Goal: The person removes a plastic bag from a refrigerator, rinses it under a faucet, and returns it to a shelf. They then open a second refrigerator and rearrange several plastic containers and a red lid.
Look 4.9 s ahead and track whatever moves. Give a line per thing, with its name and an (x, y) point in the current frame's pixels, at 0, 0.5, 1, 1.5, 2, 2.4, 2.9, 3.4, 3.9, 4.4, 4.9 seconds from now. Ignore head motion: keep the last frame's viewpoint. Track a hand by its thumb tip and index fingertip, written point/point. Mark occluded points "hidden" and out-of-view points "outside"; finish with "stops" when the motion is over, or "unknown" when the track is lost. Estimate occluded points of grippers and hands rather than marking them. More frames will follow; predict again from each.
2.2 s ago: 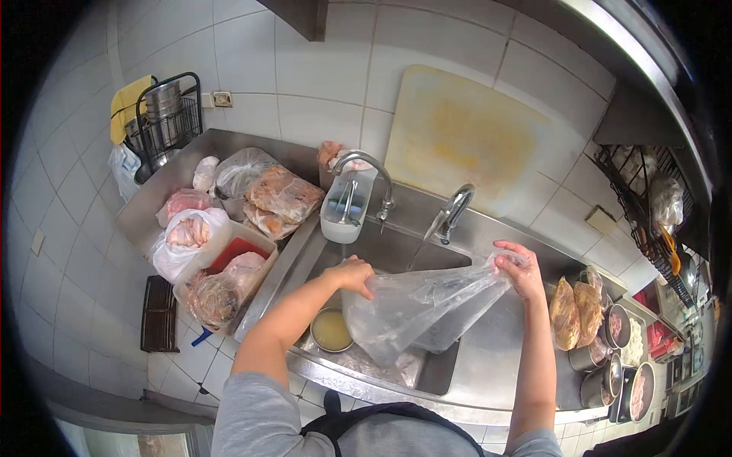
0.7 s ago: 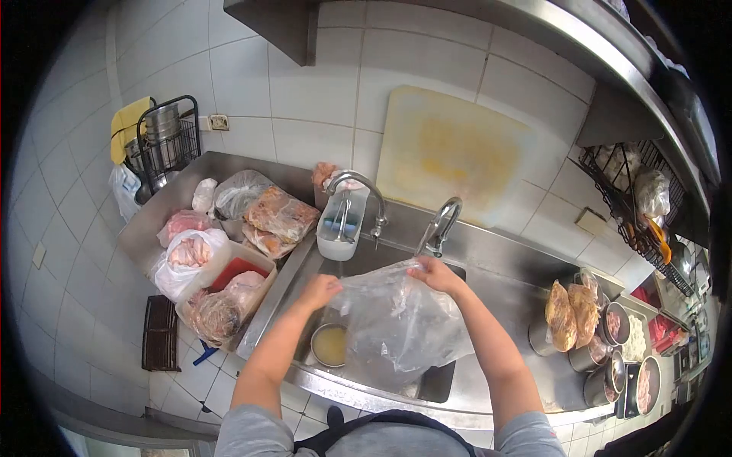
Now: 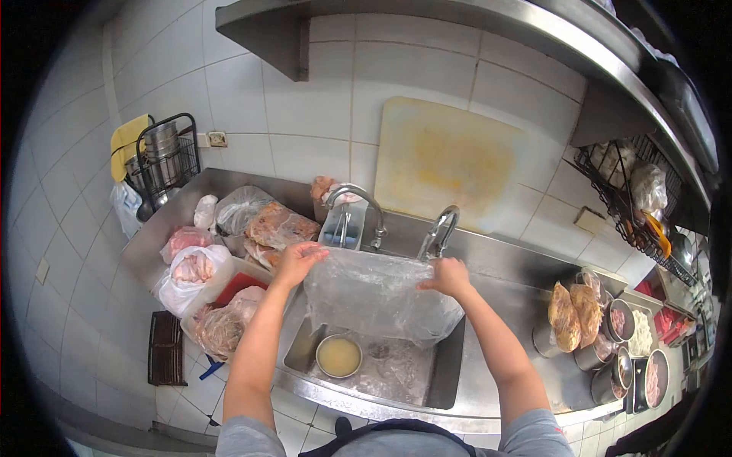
clear plastic bag: (377, 295) (381, 303) (381, 317) (413, 328) (369, 349) outside hidden hidden hidden hidden hidden
left hand: (327, 256)/(326, 253) (347, 261)/(340, 255) (322, 272)/(310, 268) (419, 294)/(409, 272) (323, 314)/(329, 318) unknown
right hand: (423, 287)/(435, 274) (461, 297)/(461, 290) (470, 306)/(473, 301) (419, 284)/(436, 266) (438, 297)/(434, 283) (259, 344)/(234, 339) unknown

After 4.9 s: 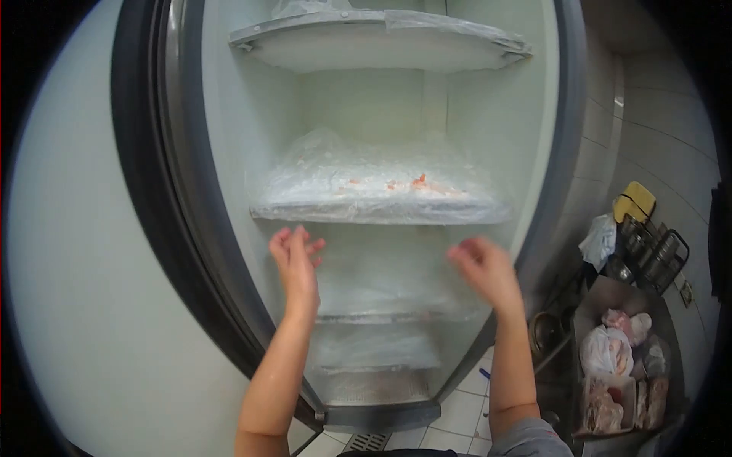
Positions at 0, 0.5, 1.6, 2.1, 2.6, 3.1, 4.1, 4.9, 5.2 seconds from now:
clear plastic bag with red stains: (377, 183) (372, 176) (332, 168) (352, 133) (540, 193) (636, 447) hidden hidden hidden
left hand: (300, 228)/(294, 228) (283, 204)/(290, 216) (344, 406)/(348, 411) (306, 442)/(310, 443) (359, 323)/(400, 323) (579, 405)/(600, 409) unknown
right hand: (449, 256)/(460, 251) (493, 154)/(492, 162) (254, 201)/(260, 201) (365, 90)/(363, 93) (648, 155)/(638, 147) unknown

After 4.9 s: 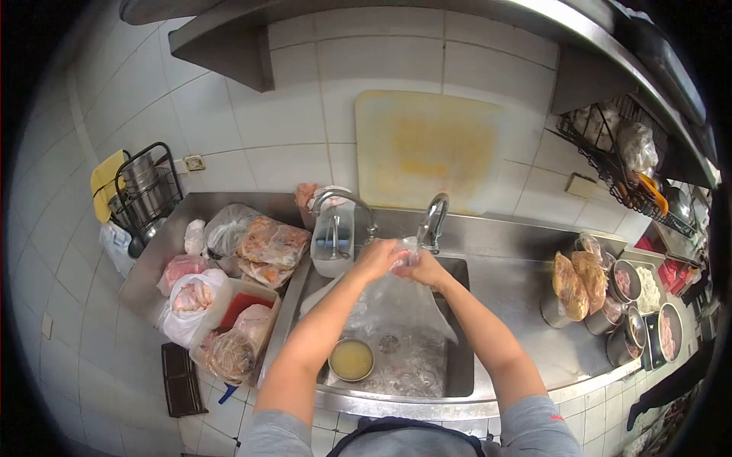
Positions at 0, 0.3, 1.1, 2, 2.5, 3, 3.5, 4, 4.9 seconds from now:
clear plastic bag with red stains: (391, 303) (431, 308) (385, 297) (404, 320) (421, 326) (336, 327) (205, 386) outside hidden
left hand: (405, 252)/(393, 246) (439, 276)/(435, 253) (335, 297)/(334, 276) (315, 316)/(312, 296) (440, 282)/(437, 282) (199, 307)/(192, 300) (143, 344)/(143, 344) unknown
right hand: (401, 266)/(401, 265) (439, 256)/(437, 266) (396, 253)/(395, 255) (483, 279)/(480, 276) (448, 312)/(454, 290) (437, 271)/(429, 263) (227, 358)/(193, 295) (181, 389)/(179, 382) unknown

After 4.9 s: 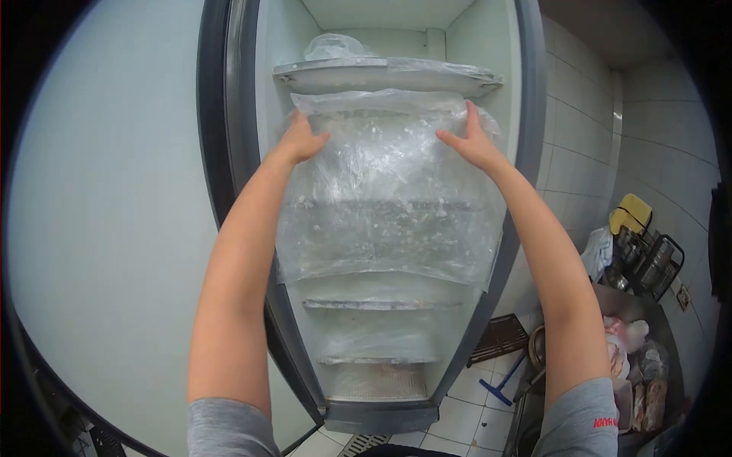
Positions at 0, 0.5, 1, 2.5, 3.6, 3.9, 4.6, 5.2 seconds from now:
clear plastic bag with red stains: (389, 189) (379, 184) (374, 188) hidden hidden hidden hidden hidden
steel refrigerator door: (114, 240) (114, 240) (114, 240) (175, 326) (226, 354) (246, 398) (408, 290) (423, 300)
left hand: (328, 136)/(298, 105) (361, 159)/(330, 138) (369, 191)/(344, 186) (116, 422)/(104, 408) (189, 420)/(175, 398) outside/(218, 441) (371, 425)/(377, 409) (377, 368)/(400, 366)
right hand: (439, 132)/(469, 102) (399, 147)/(416, 113) (393, 173)/(410, 168) outside unknown

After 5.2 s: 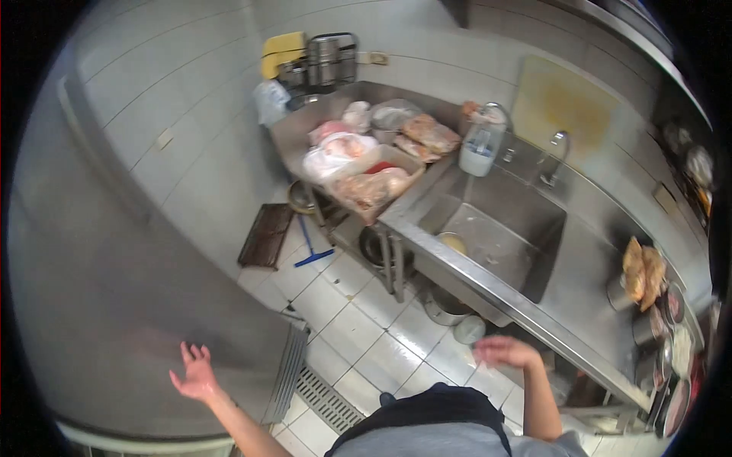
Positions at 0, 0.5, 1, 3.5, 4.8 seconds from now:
steel refrigerator door: (137, 297) (180, 302) (180, 302) hidden hidden
left hand: (168, 368)/(183, 346) (200, 369)/(202, 360) outside unknown
right hand: (490, 355)/(480, 346) (537, 165)/(527, 166) (537, 192)/(540, 188) unknown

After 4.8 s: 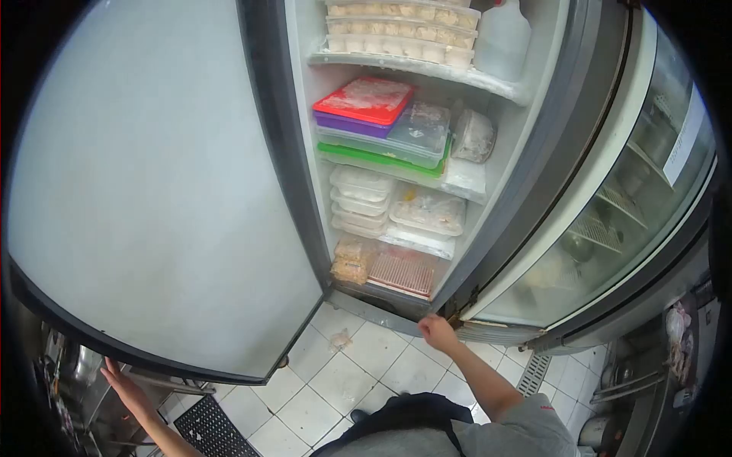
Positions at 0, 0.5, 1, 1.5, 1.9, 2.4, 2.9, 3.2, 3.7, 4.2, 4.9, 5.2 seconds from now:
steel refrigerator door: (160, 206) (171, 141) (154, 161) stops
frosted clear lidded container: (363, 183) (363, 183) (363, 183) (363, 183) (363, 183) (373, 185) (401, 215) (438, 254) (417, 275) (406, 288) (396, 298) (397, 299)
clear lidded container of pale food: (359, 202) (359, 202) (359, 202) (359, 202) (359, 202) (359, 202) (359, 202) (360, 192) (361, 196) (362, 194) (349, 245) (342, 255)
left hand: (104, 373)/(107, 356) (226, 346)/(215, 336) (277, 375)/(277, 369) (311, 287)/(314, 275) (320, 202)/(322, 192) (330, 262)/(334, 252) (353, 199)/(341, 212) (353, 202)/(332, 206) (348, 204)/(328, 198) (344, 202)/(330, 201) (318, 299)/(320, 280) (309, 309)/(322, 296)
right hand: (424, 329)/(421, 328) (404, 192)/(409, 191) (400, 205)/(403, 206) (461, 339)/(479, 332) (396, 232)/(396, 231) (405, 183)/(409, 185) (435, 241)/(427, 231) (474, 303)/(467, 289) (450, 321)/(446, 303) (438, 333)/(436, 313) (425, 330)/(420, 313) (428, 333)/(424, 316)

